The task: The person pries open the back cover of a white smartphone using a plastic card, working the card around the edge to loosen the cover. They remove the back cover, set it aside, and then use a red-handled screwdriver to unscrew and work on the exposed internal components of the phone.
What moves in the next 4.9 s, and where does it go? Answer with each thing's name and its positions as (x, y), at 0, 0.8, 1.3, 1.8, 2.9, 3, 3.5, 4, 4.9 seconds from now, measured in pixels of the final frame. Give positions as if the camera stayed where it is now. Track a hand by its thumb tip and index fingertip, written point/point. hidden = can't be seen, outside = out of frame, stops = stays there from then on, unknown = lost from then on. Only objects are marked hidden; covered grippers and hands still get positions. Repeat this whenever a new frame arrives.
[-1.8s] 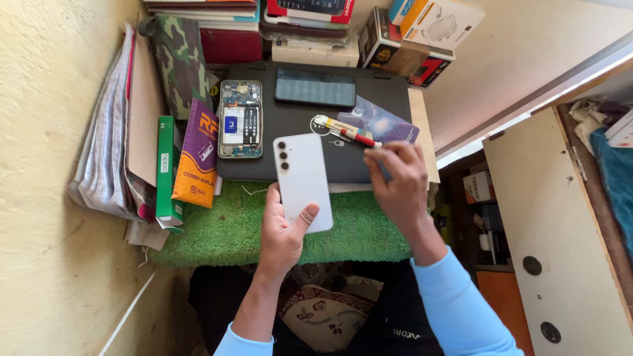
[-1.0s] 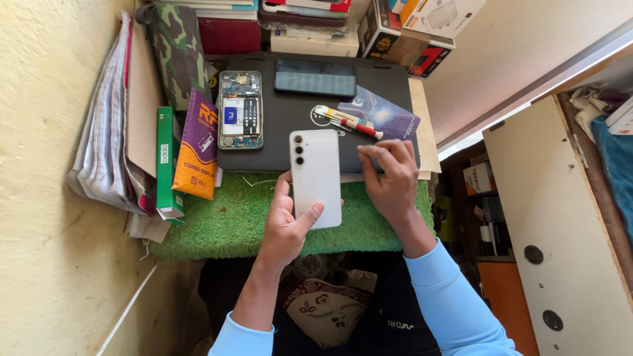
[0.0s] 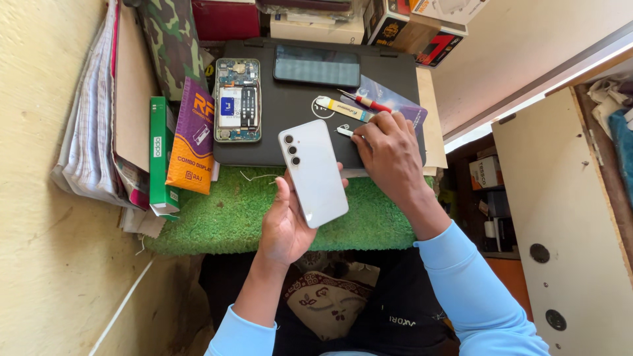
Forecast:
white smartphone: (314, 173) (312, 187) (319, 188) (318, 186) (317, 185) (318, 185) (317, 186) (305, 181) (299, 183)
small metal blade with blue end: (346, 132) (357, 164) (365, 188) (354, 184) (349, 183) (347, 183) hidden hidden (325, 230)
left hand: (276, 177)/(312, 152) (272, 186)/(318, 160) (286, 185)/(334, 171) (287, 190)/(329, 170) (285, 185)/(330, 170) (285, 188)/(328, 169) (283, 184)/(327, 170) (269, 182)/(313, 161) (263, 188)/(305, 162)
right hand: (356, 139)/(360, 135) (375, 199)/(374, 188) (374, 194)/(374, 184) (361, 189)/(361, 178) (356, 190)/(354, 181) (356, 193)/(353, 185) (354, 199)/(353, 196) (346, 228)/(350, 228) (329, 239)/(331, 237)

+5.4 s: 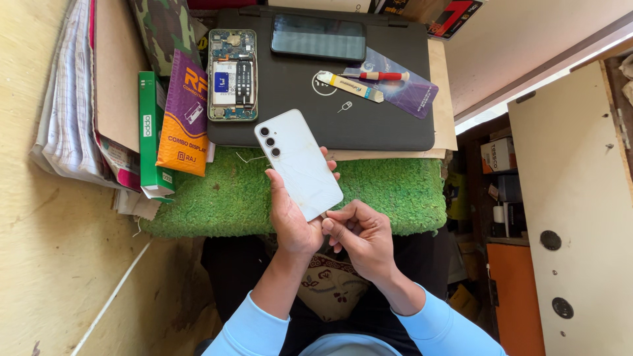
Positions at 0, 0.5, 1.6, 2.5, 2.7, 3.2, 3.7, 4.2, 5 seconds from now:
right hand: (328, 223)/(329, 220) (334, 217)/(334, 219) (332, 219)/(336, 225) (333, 214)/(338, 219) (333, 213)/(339, 220) (334, 211)/(337, 218) (335, 212)/(337, 219) (337, 214)/(341, 221) (337, 217)/(339, 222)

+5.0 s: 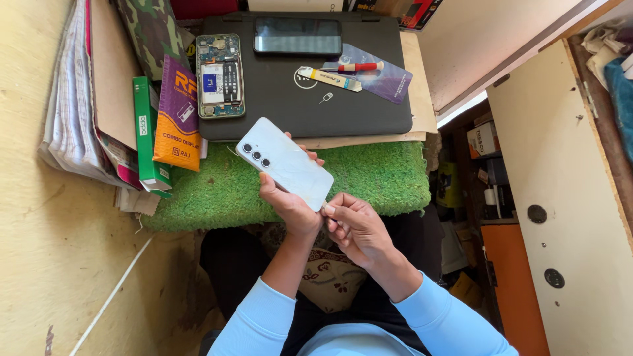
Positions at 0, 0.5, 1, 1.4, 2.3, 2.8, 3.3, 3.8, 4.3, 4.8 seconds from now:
purple plastic card: (374, 74) (374, 74) (374, 74) (374, 74) (374, 74) (374, 74) (381, 68) (402, 78) (386, 160) (384, 159)
small metal blade with blue end: hidden hidden hidden hidden (348, 190) (363, 166) stops
left hand: (260, 172)/(285, 135) (261, 176)/(286, 137) (262, 170)/(291, 135) (261, 169)/(292, 134) (249, 175)/(285, 134) (254, 160)/(296, 130) (259, 156)/(298, 132) (257, 156)/(296, 130) (246, 158)/(285, 127) (244, 159)/(285, 129)
right hand: (330, 207)/(332, 211) (330, 208)/(332, 212) (328, 210)/(333, 216) (327, 209)/(328, 215) (356, 193)/(355, 199) (364, 170)/(377, 156) (404, 71)/(418, 51) (443, 89)/(453, 68) (421, 163)/(425, 143) (420, 162)/(423, 143)

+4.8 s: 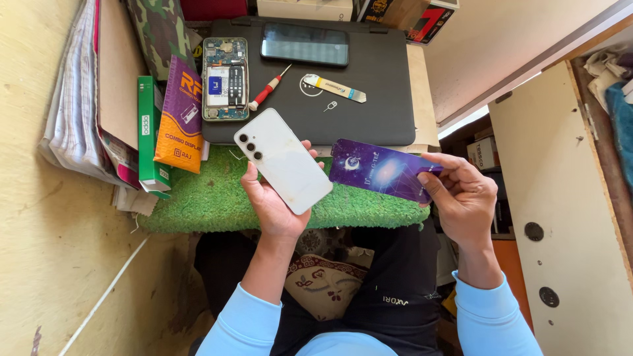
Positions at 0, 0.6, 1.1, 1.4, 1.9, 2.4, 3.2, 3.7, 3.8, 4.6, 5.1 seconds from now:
white smartphone: (283, 161) (288, 161) (317, 159) (310, 159) (307, 160) (331, 179) (345, 191) (341, 193) stops
purple plastic card: (385, 170) (360, 190) (375, 209) (373, 219) (361, 227) (399, 221) (409, 212) (402, 218) (400, 219) (405, 222) (397, 216)
left hand: (245, 163)/(287, 135) (252, 163)/(288, 136) (284, 150)/(327, 137) (274, 152)/(320, 137) (271, 157)/(321, 140) (297, 168)/(338, 161) (318, 172)/(365, 188) (318, 173)/(358, 189) (316, 172)/(357, 186) (322, 176)/(355, 194) (320, 171)/(357, 193)
right hand: (421, 175)/(425, 156) (386, 199)/(383, 178) (359, 199)/(356, 182) (358, 204)/(360, 201) (352, 209)/(346, 207) (372, 206)/(391, 213) (378, 186)/(396, 201) (372, 185)/(381, 205) (373, 185)/(377, 202) (380, 191)/(377, 202) (374, 185)/(368, 195)

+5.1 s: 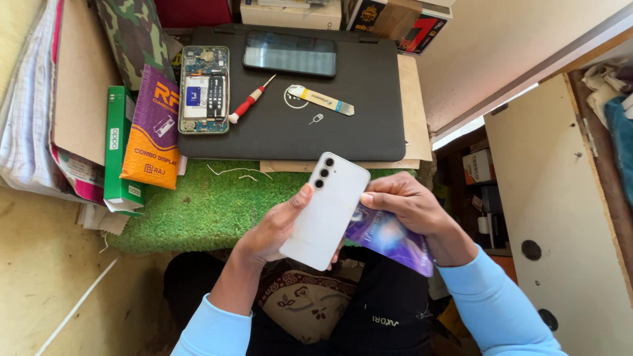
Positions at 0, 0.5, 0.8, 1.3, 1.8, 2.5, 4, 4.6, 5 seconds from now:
white smartphone: (325, 211) (321, 170) (299, 182) (300, 177) (301, 180) (306, 183) (303, 186) stops
purple plastic card: (388, 234) (356, 225) (344, 232) (352, 229) (353, 233) (353, 235) (350, 237) (344, 240) (346, 242)
left hand: (305, 187)/(346, 209) (303, 242)/(309, 141) (331, 221)/(292, 152) (321, 210)/(285, 152) (319, 222)/(278, 158) (324, 232)/(284, 165) (318, 231)/(278, 168) (315, 232)/(274, 169) (315, 231)/(273, 169)
right hand: (364, 200)/(358, 210) (362, 180)/(347, 181) (342, 183)/(328, 192) (348, 184)/(332, 192) (352, 192)/(341, 202) (354, 190)/(341, 199) (355, 194)/(345, 205) (350, 198)/(345, 210) (352, 200)/(348, 213)

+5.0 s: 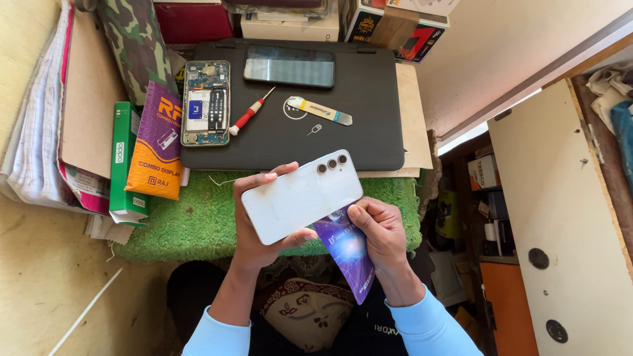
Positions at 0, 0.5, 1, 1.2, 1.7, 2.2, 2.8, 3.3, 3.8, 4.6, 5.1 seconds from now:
white smartphone: (302, 197) (300, 195) (300, 195) (300, 197) (298, 198) (296, 199) (270, 197) (274, 192) stops
purple plastic card: (347, 250) (352, 248) (347, 248) (348, 248) (350, 249) (351, 251) (325, 251) (332, 258) (335, 260) (339, 266) (331, 267)
left hand: (315, 240)/(274, 179) (314, 240)/(273, 179) (313, 239)/(273, 179) (313, 240)/(271, 179) (309, 240)/(268, 180) (307, 242)/(272, 179) (292, 204)/(282, 157) (261, 193)/(281, 162) (275, 201)/(295, 162) (251, 193)/(294, 164) (264, 204)/(297, 168)
right hand: (353, 208)/(350, 221) (357, 207)/(352, 220) (354, 203)/(349, 216) (354, 205)/(350, 218) (358, 211)/(352, 221) (355, 208)/(351, 219) (329, 214)/(326, 223) (331, 217)/(327, 225) (337, 217)/(331, 223) (337, 227)/(337, 238) (331, 228)/(335, 239)

